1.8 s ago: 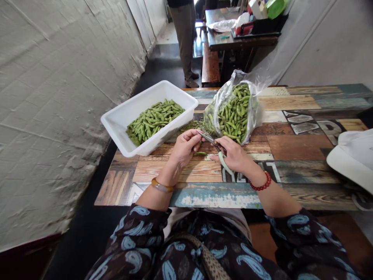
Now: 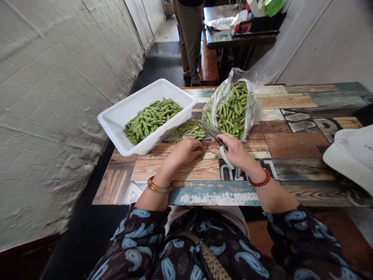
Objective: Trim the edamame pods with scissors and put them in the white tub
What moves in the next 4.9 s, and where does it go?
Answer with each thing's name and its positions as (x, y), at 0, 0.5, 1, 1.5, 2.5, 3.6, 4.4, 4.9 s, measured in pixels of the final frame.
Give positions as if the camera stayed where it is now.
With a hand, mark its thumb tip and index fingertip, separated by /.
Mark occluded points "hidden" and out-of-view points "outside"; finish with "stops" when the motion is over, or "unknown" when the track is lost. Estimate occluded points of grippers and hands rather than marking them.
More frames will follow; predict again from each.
single green edamame pod: (202, 152) (196, 141) hidden hidden hidden hidden hidden hidden
left hand: (202, 154)/(204, 153) (201, 136)/(197, 137) (203, 138)/(203, 138) (205, 140)/(205, 140) (200, 134)/(195, 135) (197, 133)/(194, 134) (200, 145)/(199, 146) (201, 136)/(201, 136)

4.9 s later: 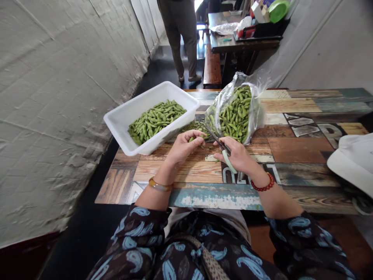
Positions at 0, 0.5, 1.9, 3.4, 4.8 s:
left hand: (205, 138)/(205, 138) (208, 144)/(211, 143) (201, 135)/(200, 132) (199, 142)/(200, 144) (210, 142)/(208, 143)

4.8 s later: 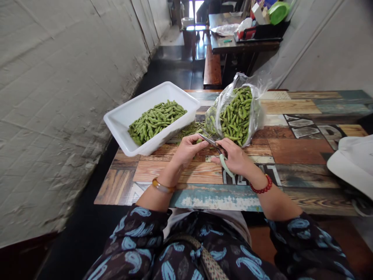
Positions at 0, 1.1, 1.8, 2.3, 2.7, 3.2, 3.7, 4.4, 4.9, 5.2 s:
scissors with pale green handles: (219, 150) (219, 149) (220, 149) (220, 150) (226, 146) (225, 146) (222, 148) (219, 151) (224, 147) (220, 150)
handful of green edamame pods: (196, 142) (194, 144) (194, 144) (195, 143) (186, 140) (190, 140) (194, 140) (196, 141) (194, 142) (193, 142)
left hand: (211, 143)/(209, 144) (206, 138)/(201, 138) (206, 138)/(201, 138) (207, 139)/(201, 139) (191, 131)/(189, 133) (199, 151)/(196, 150) (205, 142)/(201, 141) (208, 144)/(208, 142) (204, 137)/(199, 139) (201, 135)/(197, 135)
right hand: (211, 160)/(213, 147) (212, 157)/(215, 147) (212, 157)/(215, 149) (212, 158)/(215, 150) (215, 150)/(218, 146) (216, 151)/(217, 145) (213, 157)/(214, 147) (212, 160)/(214, 151) (214, 153)/(216, 147) (211, 159)/(214, 148)

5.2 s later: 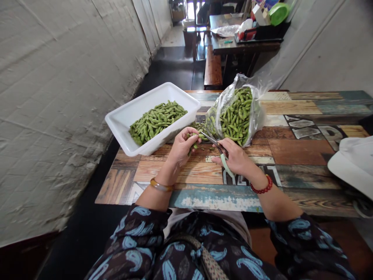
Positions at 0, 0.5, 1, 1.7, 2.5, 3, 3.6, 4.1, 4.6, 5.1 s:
scissors with pale green handles: (220, 150) (220, 150) (220, 150) (229, 146) (230, 145) stops
handful of green edamame pods: hidden hidden hidden hidden (196, 136) (203, 141) (213, 148) (197, 140) (185, 134) (187, 135)
left hand: (201, 135)/(197, 135) (208, 139)/(202, 139) (205, 139)/(201, 138) (170, 114)/(168, 110) (199, 137)/(200, 132) (206, 144)/(204, 142) (220, 153)/(218, 154) (190, 137)/(190, 134) (194, 134)/(192, 137) (199, 136)/(198, 135)
right hand: (211, 159)/(214, 148) (211, 159)/(214, 149) (212, 156)/(215, 150) (219, 149)/(221, 143) (220, 147)/(221, 140) stops

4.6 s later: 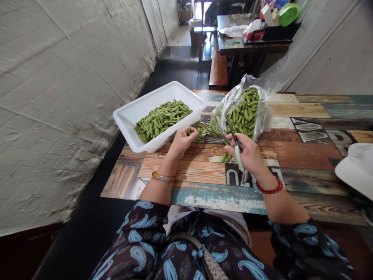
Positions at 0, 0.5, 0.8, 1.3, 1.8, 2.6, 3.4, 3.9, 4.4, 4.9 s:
scissors with pale green handles: (236, 143) (235, 143) (234, 143) (230, 148) (237, 143) (240, 141) (228, 152) (227, 153) (231, 147) (224, 148)
handful of green edamame pods: (189, 132) (192, 134) (192, 135) (194, 135) (195, 134) (216, 148) (207, 141) (205, 144) (200, 140) (200, 140)
left hand: (199, 133)/(196, 135) (204, 135)/(203, 133) (204, 135)/(202, 133) (203, 134)/(205, 131) (206, 135)/(207, 135) (221, 152)/(217, 152) (215, 146)/(212, 149) (215, 150)/(211, 153) (209, 136)/(207, 136) (209, 135)/(206, 135)
right hand: (225, 146)/(227, 139) (225, 147)/(226, 139) (223, 148)/(225, 140) (220, 151)/(220, 143) (226, 146)/(227, 138) (229, 144)/(230, 136) (218, 161)/(217, 148) (218, 161)/(217, 150) (221, 152)/(220, 143) (217, 156)/(218, 142)

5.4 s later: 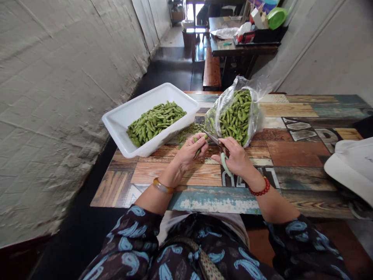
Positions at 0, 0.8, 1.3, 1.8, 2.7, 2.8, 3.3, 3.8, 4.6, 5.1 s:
handful of green edamame pods: (199, 144) (201, 142) (174, 135) (179, 136) (190, 139) (191, 140) (199, 143) (197, 138) stops
left hand: (208, 137)/(207, 142) (209, 139)/(212, 140) (177, 122)/(176, 121) (183, 127)/(182, 119) (202, 134)/(195, 136) (202, 135)/(195, 136) (211, 142)/(208, 142) (205, 138)/(200, 138) (207, 140)/(202, 140) (206, 140)/(203, 138)
right hand: (212, 155)/(215, 142) (213, 153)/(215, 144) (213, 151)/(215, 144) (213, 152)/(214, 144) (214, 154)/(214, 146) (212, 157)/(213, 148) (211, 159)/(213, 150) stops

